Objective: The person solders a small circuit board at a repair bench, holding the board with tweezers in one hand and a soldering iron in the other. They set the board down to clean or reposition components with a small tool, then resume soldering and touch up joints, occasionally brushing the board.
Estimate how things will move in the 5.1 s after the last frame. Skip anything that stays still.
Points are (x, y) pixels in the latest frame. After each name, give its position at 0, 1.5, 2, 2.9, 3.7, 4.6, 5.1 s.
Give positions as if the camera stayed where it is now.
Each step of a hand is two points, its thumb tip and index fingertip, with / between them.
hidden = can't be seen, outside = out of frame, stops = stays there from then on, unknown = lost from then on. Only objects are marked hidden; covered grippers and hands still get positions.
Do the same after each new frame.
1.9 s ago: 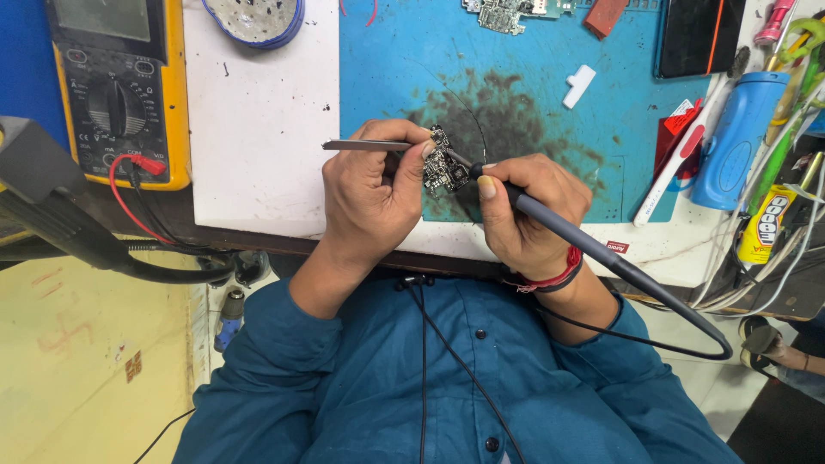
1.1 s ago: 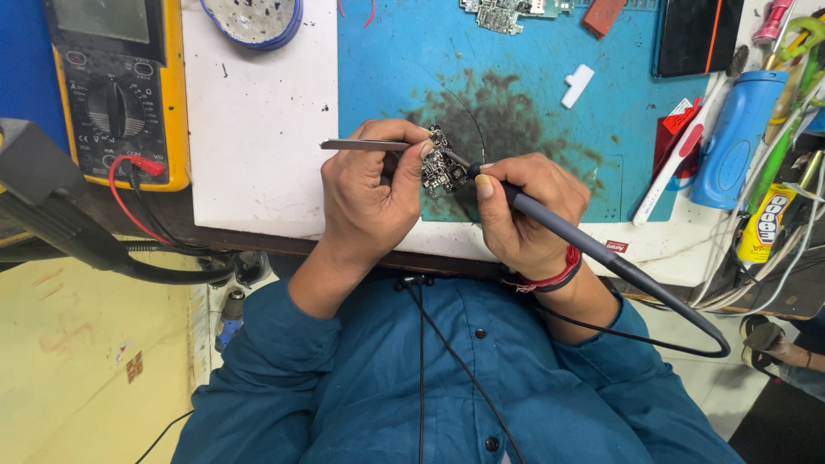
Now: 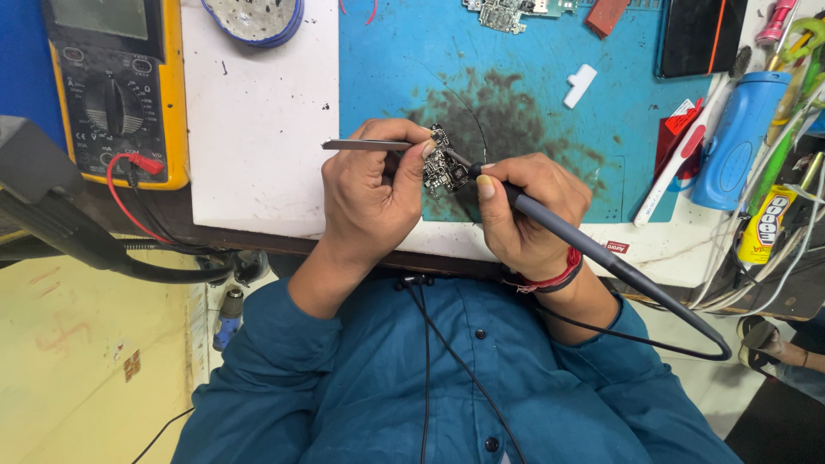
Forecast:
grey soldering iron: (562, 228) (562, 227) (562, 227) (562, 228) (572, 228) (466, 57) hidden
metal tweezers: (378, 146) (377, 145) (378, 145) (377, 146) (377, 148) (188, 311) (202, 369)
left hand: (427, 139)/(423, 136) (426, 141)/(421, 135) (427, 140)/(422, 134) (427, 140)/(422, 135) (426, 138)/(421, 132) (321, 216)/(317, 205) (328, 283)/(322, 273)
right hand: (482, 173)/(494, 174) (482, 171)/(495, 172) (483, 172)/(495, 171) (481, 174)/(493, 173) (489, 170)/(501, 169) (373, 26)/(374, 5) unknown

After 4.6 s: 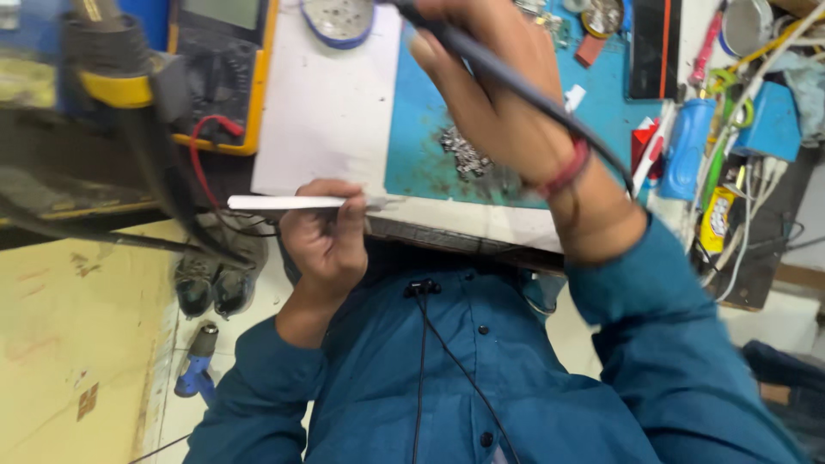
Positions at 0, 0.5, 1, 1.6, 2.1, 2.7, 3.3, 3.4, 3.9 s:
metal tweezers: (309, 202) (290, 278) (412, 219) (428, 72) stops
white and red toothbrush: (651, 152) (651, 152) (651, 152) (642, 154) (633, 163) (602, 176) (547, 180) (531, 206) (548, 178)
left hand: (359, 198)/(356, 190) (357, 264)/(349, 257) (411, 232)/(409, 215) (435, 146)/(407, 93) (464, 197)/(469, 109) (469, 196)/(480, 110) (471, 197)/(484, 113) stops

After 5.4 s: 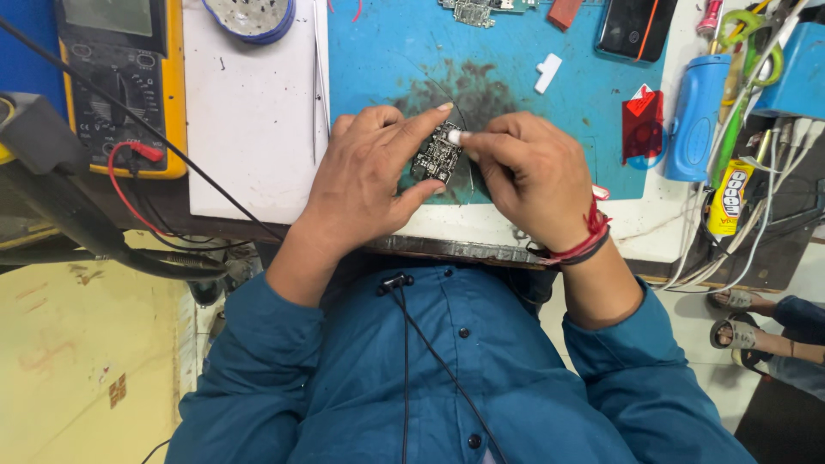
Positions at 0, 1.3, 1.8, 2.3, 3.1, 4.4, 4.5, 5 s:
white and red toothbrush: (528, 165) (525, 178) (533, 172) (537, 172) (526, 164) (513, 185) (514, 175) (516, 175)
right hand: (480, 155)/(465, 141) (465, 172)/(461, 162) (461, 164)/(460, 154) (464, 160)/(463, 149) (468, 159)/(468, 151) (457, 173)/(451, 162) stops

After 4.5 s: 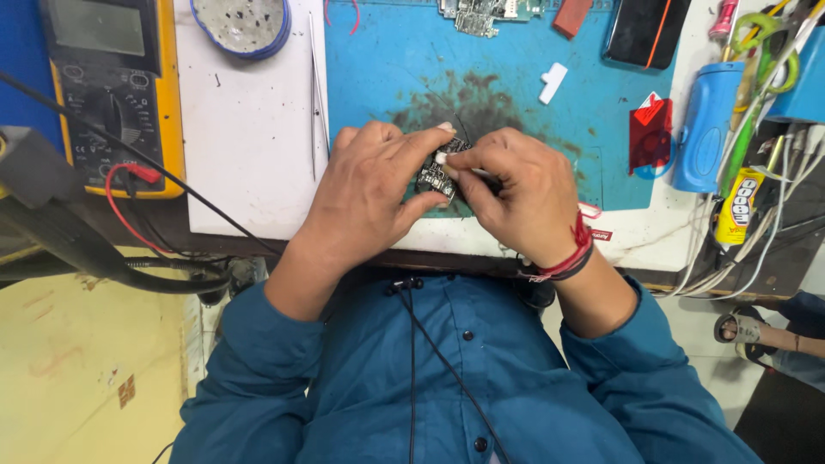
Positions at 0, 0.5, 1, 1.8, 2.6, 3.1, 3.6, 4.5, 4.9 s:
small black circuit board: (440, 169) (439, 170) (444, 167) (443, 167) (444, 167) (442, 161) (448, 152) stops
white and red toothbrush: (518, 184) (520, 184) (532, 188) (542, 186) (547, 171) (539, 185) (533, 194) (526, 190) (527, 189)
left hand: (444, 205)/(448, 126) (443, 206)/(447, 128) (445, 206)/(448, 130) (446, 205)/(449, 127) (438, 212)/(446, 123) (437, 189)/(446, 136) (437, 176)/(450, 134) stops
right hand: (456, 182)/(453, 172) (455, 181)/(452, 172) (469, 177)/(468, 167) (478, 171)/(480, 162) (495, 131)/(505, 123) (483, 171)/(486, 156) (466, 182)/(467, 175) (458, 175)/(459, 165) (465, 177)/(464, 167)

